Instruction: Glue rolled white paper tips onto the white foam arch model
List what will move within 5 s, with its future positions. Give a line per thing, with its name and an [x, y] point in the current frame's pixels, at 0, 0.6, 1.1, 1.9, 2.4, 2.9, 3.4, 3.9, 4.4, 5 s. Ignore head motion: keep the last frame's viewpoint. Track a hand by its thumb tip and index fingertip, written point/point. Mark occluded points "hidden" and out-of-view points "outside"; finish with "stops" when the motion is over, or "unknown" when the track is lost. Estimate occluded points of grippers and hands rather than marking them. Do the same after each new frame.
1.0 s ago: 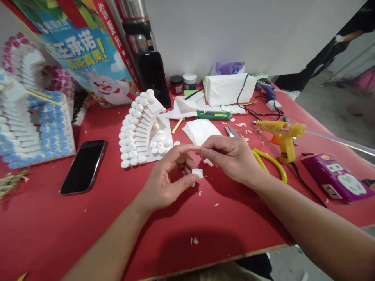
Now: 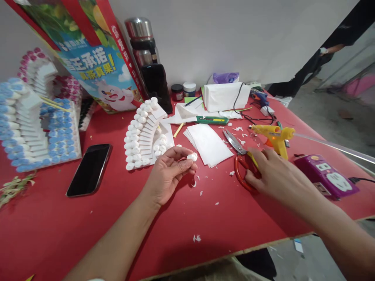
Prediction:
rolled white paper tip: [192, 157] [193, 157] [195, 155] [198, 158] [199, 158] [202, 163] [203, 164] [205, 167] [204, 164] [201, 160]
scissors with red and yellow handles: [257, 161] [263, 166] [234, 180] [228, 178] [226, 183] [226, 183] [227, 186] [234, 184] [243, 175] [245, 177]
left hand: [194, 161]/[190, 154] [191, 157]/[189, 154] [194, 159]/[189, 152] [197, 162]/[193, 156] [197, 163]/[193, 157] [203, 167]/[199, 162] [204, 169]/[201, 167] [205, 168]/[202, 164] [202, 164]/[200, 160] [200, 165]/[199, 155]

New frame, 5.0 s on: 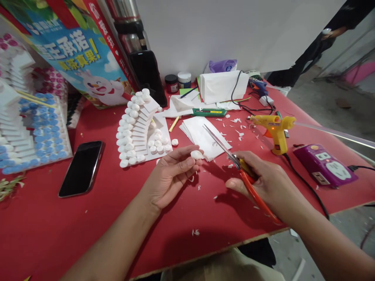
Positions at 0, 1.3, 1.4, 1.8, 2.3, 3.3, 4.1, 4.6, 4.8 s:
scissors with red and yellow handles: [243, 170] [228, 177] [228, 177] [229, 177] [236, 174] [228, 177] [230, 177] [233, 178] [233, 179]
left hand: [196, 160]/[196, 149] [197, 160]/[197, 161] [196, 159]/[198, 158] [197, 158]/[199, 156] [194, 160]/[194, 152] [193, 162]/[192, 166] [198, 163]/[196, 171] [200, 164]/[198, 172] [200, 163]/[198, 174]
right hand: [225, 180]/[232, 164] [210, 192]/[219, 167] [210, 192]/[220, 166] [212, 197]/[220, 166] [219, 196]/[227, 165] [212, 189]/[220, 166] [215, 189]/[223, 169] [219, 192]/[224, 167] [219, 192]/[226, 172]

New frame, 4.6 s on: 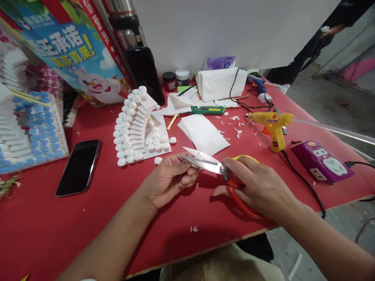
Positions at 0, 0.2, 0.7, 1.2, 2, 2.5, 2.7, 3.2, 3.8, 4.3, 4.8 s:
scissors with red and yellow handles: [231, 175] [231, 176] [251, 160] [254, 146] stops
left hand: [197, 161]/[195, 170] [197, 161]/[195, 171] [196, 161]/[199, 159] [200, 165]/[198, 157] [149, 133]/[153, 127] [157, 128]/[161, 133] [154, 124]/[160, 126] [151, 145]/[152, 152] [127, 139]/[136, 152] [80, 160]/[65, 153] [148, 152]/[156, 155]
right hand: [216, 189]/[222, 165] [217, 189]/[224, 169] [235, 166]/[241, 155] [250, 152]/[256, 144] [200, 143]/[198, 147] [201, 142]/[199, 148] [204, 139]/[200, 145] [203, 138]/[198, 141] [155, 154]/[153, 164] [142, 133]/[144, 149] [163, 94]/[151, 115]

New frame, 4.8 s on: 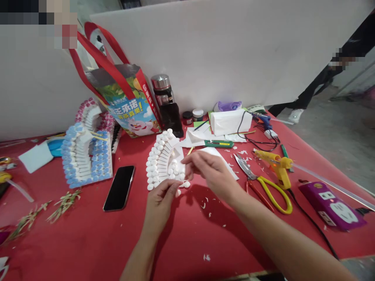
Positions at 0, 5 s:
left hand: [177, 183]/[181, 185] outside
right hand: [194, 155]/[185, 165] [238, 232]/[238, 234]

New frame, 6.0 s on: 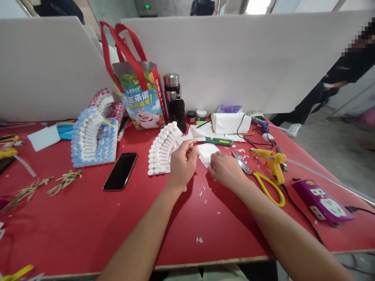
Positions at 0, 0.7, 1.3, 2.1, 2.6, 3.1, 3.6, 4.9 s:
white tissue paper sheet: [209, 155] [216, 152] [225, 160] [231, 162] [229, 162] [228, 162] [230, 161] [235, 157]
left hand: [196, 148]/[197, 143] [195, 149]/[191, 143] [198, 151]/[199, 147] [198, 155]/[201, 152] [199, 154]/[201, 152] [197, 154]/[201, 153] [203, 157]/[204, 154] [204, 159]/[205, 157]
right hand: [212, 164]/[212, 165] [218, 149]/[217, 153] [210, 156]/[210, 154] [214, 155]/[210, 156] [213, 153]/[208, 151] [215, 157]/[208, 157] [209, 158]/[211, 158] [221, 143]/[223, 149]

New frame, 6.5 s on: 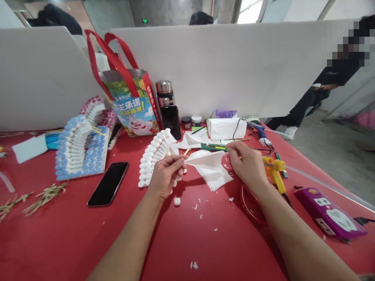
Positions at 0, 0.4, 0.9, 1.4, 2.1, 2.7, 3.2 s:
white tissue paper sheet: [207, 162] [205, 179] [212, 192] [214, 196] [212, 183] [223, 191] [217, 185]
left hand: [186, 160]/[187, 158] [198, 174]/[199, 176] [196, 174]/[198, 176] [199, 172]/[200, 171] [201, 172]/[199, 173] [198, 172]/[202, 175] [200, 172]/[202, 165]
right hand: [232, 151]/[225, 149] [207, 164]/[199, 160] [199, 171]/[207, 184] [193, 179]/[197, 187] [200, 175]/[204, 183] [202, 172]/[206, 180] [204, 172]/[208, 178]

